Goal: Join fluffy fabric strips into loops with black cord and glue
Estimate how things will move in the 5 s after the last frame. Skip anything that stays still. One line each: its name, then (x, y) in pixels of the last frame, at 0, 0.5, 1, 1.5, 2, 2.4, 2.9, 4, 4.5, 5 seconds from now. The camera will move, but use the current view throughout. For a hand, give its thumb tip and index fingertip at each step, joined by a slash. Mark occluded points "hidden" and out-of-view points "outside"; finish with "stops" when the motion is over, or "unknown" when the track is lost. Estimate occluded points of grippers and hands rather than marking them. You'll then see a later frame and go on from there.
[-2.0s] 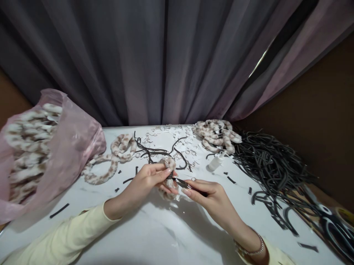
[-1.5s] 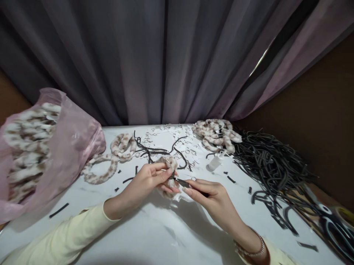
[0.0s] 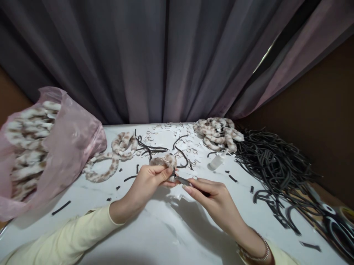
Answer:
fluffy white and brown fabric loop: (166, 163) (166, 163) (166, 163) (163, 160) (157, 157) (161, 162) (163, 163) (163, 163) (160, 160) (163, 162)
pink-handled thread snips: (191, 185) (192, 186) (192, 186) (185, 180) (176, 169) (181, 165) (181, 167) (176, 167) stops
left hand: (177, 166)/(178, 179) (177, 166)/(177, 179) (177, 166)/(178, 179) (174, 162)/(175, 173) (166, 150)/(167, 161) (166, 153)/(170, 160) (167, 156)/(170, 161) (166, 156)/(167, 160) (162, 148)/(166, 154) (165, 152)/(168, 154)
right hand: (186, 185)/(184, 194) (187, 186)/(184, 192) (187, 187)/(182, 190) (182, 181)/(181, 185) (172, 169)/(173, 165) (179, 166)/(179, 164) (177, 168)/(177, 164) stops

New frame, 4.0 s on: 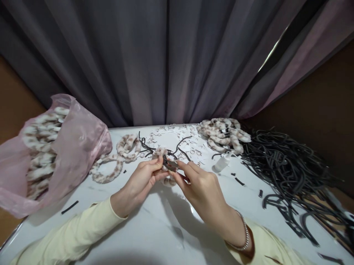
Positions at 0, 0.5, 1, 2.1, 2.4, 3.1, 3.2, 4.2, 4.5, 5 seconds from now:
left hand: (168, 158)/(169, 162) (164, 151)/(168, 156) (167, 154)/(170, 157) (163, 153)/(168, 152) (161, 150)/(166, 149) (164, 152)/(169, 153) stops
right hand: (175, 171)/(176, 167) (175, 170)/(176, 166) (177, 171)/(177, 168) (172, 169)/(176, 160) (176, 167)/(178, 160) (175, 167)/(176, 161) (175, 166)/(176, 161) (176, 166)/(176, 158) (176, 167)/(176, 159) (176, 169)/(176, 162)

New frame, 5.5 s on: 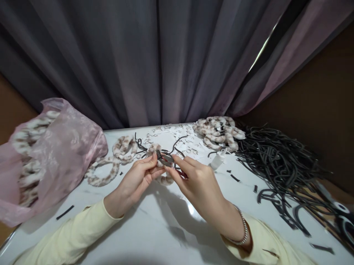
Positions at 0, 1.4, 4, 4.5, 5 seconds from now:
fluffy white and brown fabric loop: (160, 163) (129, 227) (130, 231) stops
pink-handled thread snips: (174, 165) (220, 206) (222, 216) stops
left hand: (160, 154)/(163, 155) (126, 190)/(127, 209) unknown
right hand: (170, 167)/(171, 159) (216, 214)/(221, 208) unknown

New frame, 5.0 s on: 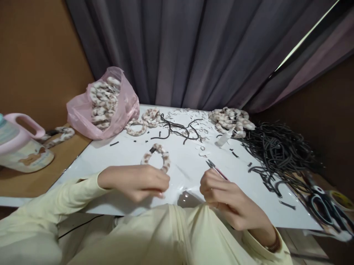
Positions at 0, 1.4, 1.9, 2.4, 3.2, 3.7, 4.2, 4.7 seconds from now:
fluffy white and brown fabric loop: (155, 159) (155, 159) (155, 159) (159, 164) (158, 142) stops
black cord piece: (185, 130) (185, 130) (185, 130) (185, 130) (187, 130) (195, 127) (193, 143) (186, 134)

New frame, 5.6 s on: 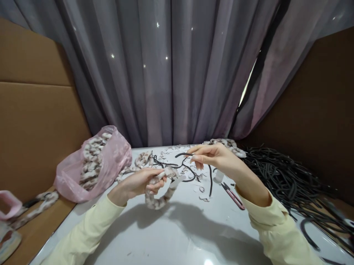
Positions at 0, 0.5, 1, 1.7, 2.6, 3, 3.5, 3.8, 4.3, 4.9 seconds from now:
fluffy white and brown fabric loop: (162, 188) (163, 198) (160, 205) (159, 203) (161, 209) (164, 202) (169, 194) (167, 187) (173, 191) (171, 189)
black cord piece: (207, 164) (178, 183) (172, 193) (169, 189) (177, 196) (175, 191) (179, 193) (179, 188) (176, 190) (180, 180)
left hand: (165, 170)/(166, 182) (171, 182)/(169, 196) (171, 184)/(170, 197) (169, 178)/(171, 196) (173, 182)/(169, 190) (176, 189)/(169, 188) (172, 183)/(169, 190) (167, 183)/(164, 182) (171, 198)/(170, 204) (169, 181)/(165, 185)
right hand: (192, 157)/(190, 159) (178, 181)/(176, 182) (173, 186)/(170, 195) (175, 181)/(169, 193) (175, 181)/(171, 194) (174, 184)/(171, 194) (175, 182)/(171, 191) (179, 177)/(169, 181) (176, 178)/(169, 184) (181, 172)/(168, 173)

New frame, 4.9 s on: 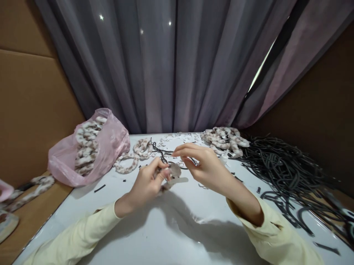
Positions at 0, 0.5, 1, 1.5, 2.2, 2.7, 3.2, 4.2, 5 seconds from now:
fluffy white and brown fabric loop: (170, 175) (159, 174) (160, 159) (170, 168) (174, 177) (173, 174) (171, 178) (161, 166) (164, 157)
black cord piece: (181, 168) (175, 187) (165, 167) (171, 166) (193, 178) (172, 172) (171, 171) (162, 158) (163, 157)
left hand: (170, 170)/(166, 174) (162, 163)/(158, 163) (160, 161)/(159, 157) (158, 172)/(165, 177) (163, 173)/(170, 174) (163, 174)/(174, 176) (162, 173)/(169, 174) (162, 157)/(158, 159) (151, 165)/(160, 156)
right hand: (184, 160)/(169, 161) (169, 171)/(163, 164) (166, 165)/(171, 158) (184, 168)/(178, 178) (175, 161)/(173, 163) (176, 177)/(170, 167) (179, 174)/(176, 177) (165, 174)/(158, 168) (161, 163)/(161, 164)

